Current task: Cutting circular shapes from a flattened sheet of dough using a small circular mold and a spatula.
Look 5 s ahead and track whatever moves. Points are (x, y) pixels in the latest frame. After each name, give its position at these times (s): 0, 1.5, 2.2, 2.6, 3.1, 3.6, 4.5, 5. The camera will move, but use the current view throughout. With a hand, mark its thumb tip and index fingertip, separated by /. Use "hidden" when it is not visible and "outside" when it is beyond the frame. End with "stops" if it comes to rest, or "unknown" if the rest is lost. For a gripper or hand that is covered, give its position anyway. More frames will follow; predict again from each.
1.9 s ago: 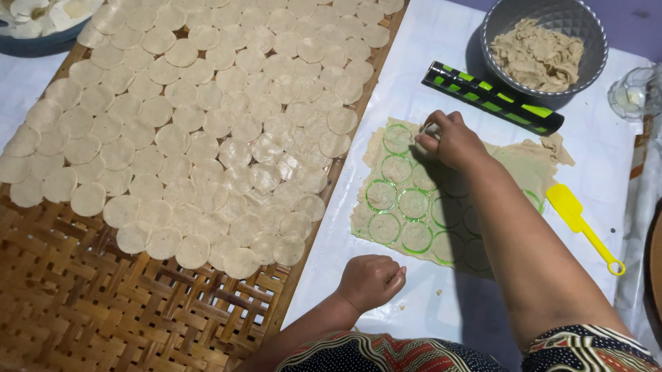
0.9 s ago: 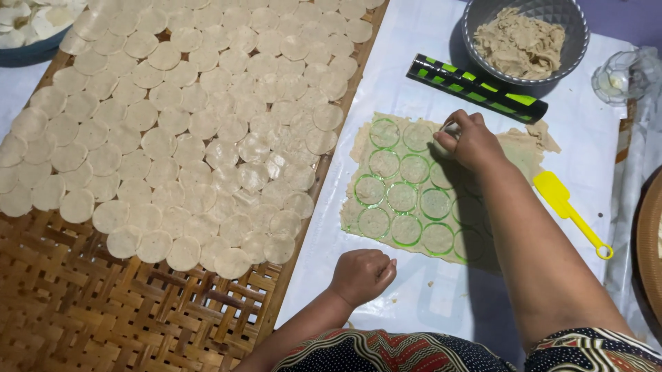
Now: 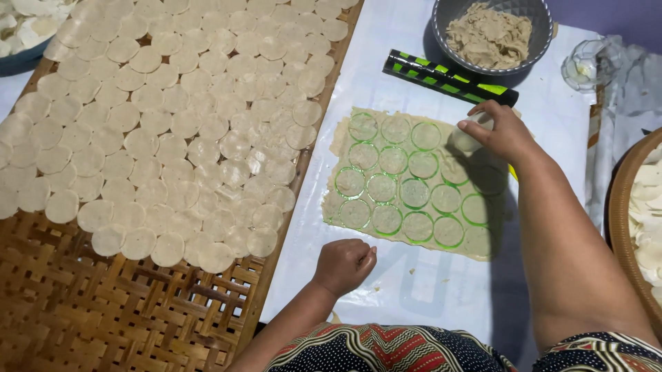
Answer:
small clear circular mold: (469, 135) (504, 119) (494, 148) (495, 147) (555, 184) (581, 175) stops
thin strip of dough trimming: hidden hidden hidden hidden (501, 199) (501, 199) (502, 198) (518, 161)
left hand: (374, 250)/(362, 261) (378, 248)/(367, 260) (378, 247)/(364, 262) (379, 246)/(365, 260) (380, 247)/(367, 259) (378, 244)/(365, 258) (377, 239)/(363, 253) (358, 241)/(347, 255)
right hand: (461, 128)/(473, 116) (493, 111)/(502, 102) (484, 143)/(495, 131) (484, 142)/(495, 130) (538, 176)/(556, 168) (505, 129)/(531, 104) (497, 197)/(508, 201) (523, 166)/(524, 160)

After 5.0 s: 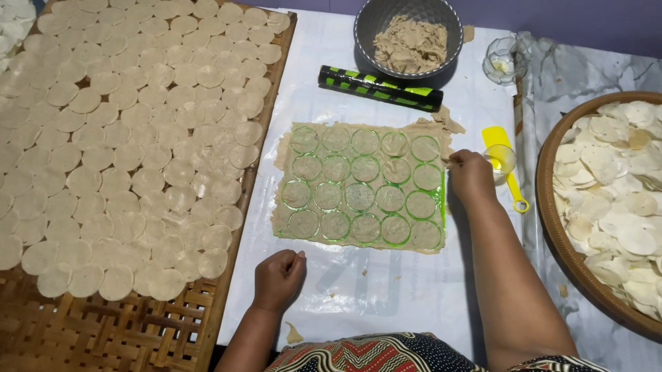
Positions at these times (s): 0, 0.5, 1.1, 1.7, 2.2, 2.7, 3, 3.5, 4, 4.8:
thin strip of dough trimming: (447, 158) (445, 133) stops
small dough scrap: hidden hidden hidden hidden (432, 252) (436, 252) (404, 267) (399, 257) (412, 277) (412, 277)
right hand: (452, 162)/(453, 157) (459, 132)/(462, 130) (452, 171)/(450, 168) (436, 226)/(436, 218) (447, 230)/(452, 230) (436, 254)/(442, 247) (409, 270)/(415, 266) (408, 260)/(412, 257) (412, 256)/(420, 257) (452, 227)/(450, 220)

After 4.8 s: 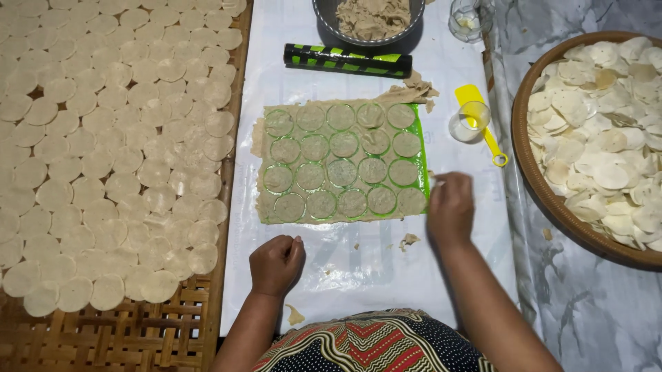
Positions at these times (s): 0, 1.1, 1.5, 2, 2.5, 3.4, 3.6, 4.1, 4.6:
yellow spatula: (480, 123) (449, 207) (443, 204) (439, 201) (439, 196) (416, 205) (402, 203) (389, 199) (392, 199)
round dough disc: (403, 173) (403, 173) (403, 173) (403, 173) (410, 174) (284, 204) (222, 233) (130, 314) (123, 313)
left hand: (298, 238)/(291, 254) (297, 236)/(293, 248) (327, 209)/(317, 226) (412, 196)/(406, 168) (414, 196)/(404, 170) (281, 197)/(279, 196) (228, 232)/(228, 230) (139, 296)/(131, 291) (130, 300)/(123, 309)
right hand: (441, 186)/(438, 179) (458, 227)/(451, 201) (456, 221)/(442, 197) (457, 218)/(439, 198) (451, 214)/(436, 193) (428, 219)/(419, 199) (415, 218)/(408, 196) (402, 215)/(393, 192) (405, 216)/(396, 193)

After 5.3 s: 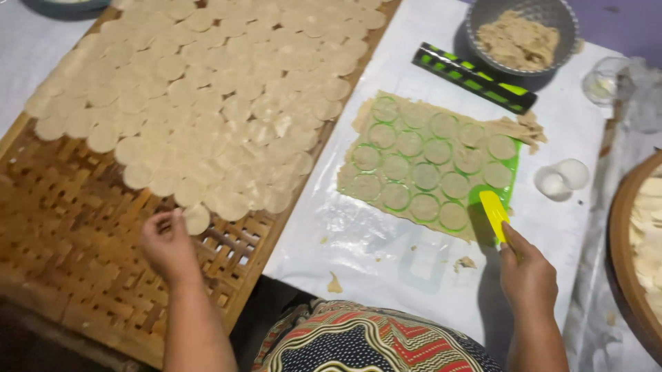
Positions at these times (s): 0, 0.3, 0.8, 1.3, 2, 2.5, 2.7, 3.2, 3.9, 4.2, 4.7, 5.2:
yellow spatula: (500, 228) (508, 224) (518, 212) (523, 202) (499, 210) (495, 203) (501, 202) (517, 210) (541, 258) (535, 260) (542, 251) (542, 245)
round dough disc: (496, 175) (496, 175) (496, 175) (492, 169) (371, 176) (225, 209) (189, 210) (191, 213) (192, 200) stops
round dough disc: (484, 229) (484, 229) (484, 229) (484, 229) (484, 229) (484, 229) (484, 229) (484, 229) (484, 229) (484, 229) (484, 229) (509, 215)
left hand: (177, 211)/(168, 217) (169, 205)/(158, 210) (453, 200)/(458, 181) (489, 170)/(487, 163) (367, 169)/(366, 168) (225, 211)/(227, 204) (192, 207)/(192, 204) (182, 213)/(174, 200) (156, 201)/(146, 201) (323, 175)/(313, 160) (478, 235)/(480, 207) (492, 225)/(493, 213)
right hand: (503, 246)/(508, 225) (507, 238)/(510, 221) (514, 224)/(514, 208) (525, 220)/(521, 202) (503, 227)/(501, 207) (501, 222)/(502, 206) (508, 224)/(507, 209) (524, 231)/(524, 217) (547, 277)/(546, 255) (549, 284)/(537, 261) (547, 272)/(540, 250) (555, 265)/(542, 243)

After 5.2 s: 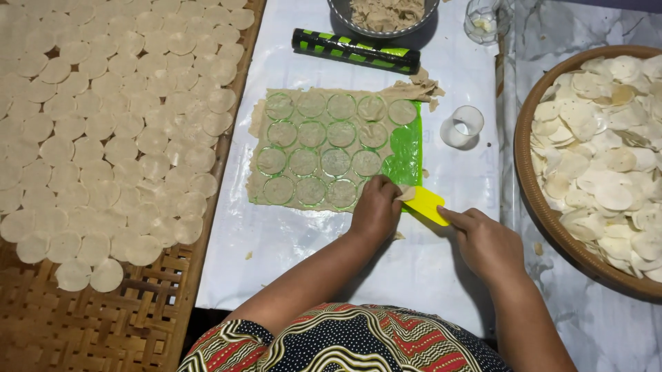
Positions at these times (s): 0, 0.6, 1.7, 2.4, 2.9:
yellow spatula: (439, 215) (437, 206) (421, 201) stops
round dough disc: (405, 193) (360, 181) (338, 211) (175, 251) (171, 255)
left hand: (399, 204)/(397, 193) (353, 184)/(359, 174) (332, 211)/(341, 207) (177, 249)/(174, 241) (172, 251)/(165, 254)
right hand: (455, 231)/(441, 212) (448, 223)/(444, 201) (348, 199)/(349, 198) (343, 224)/(340, 216) (348, 227)/(343, 220)

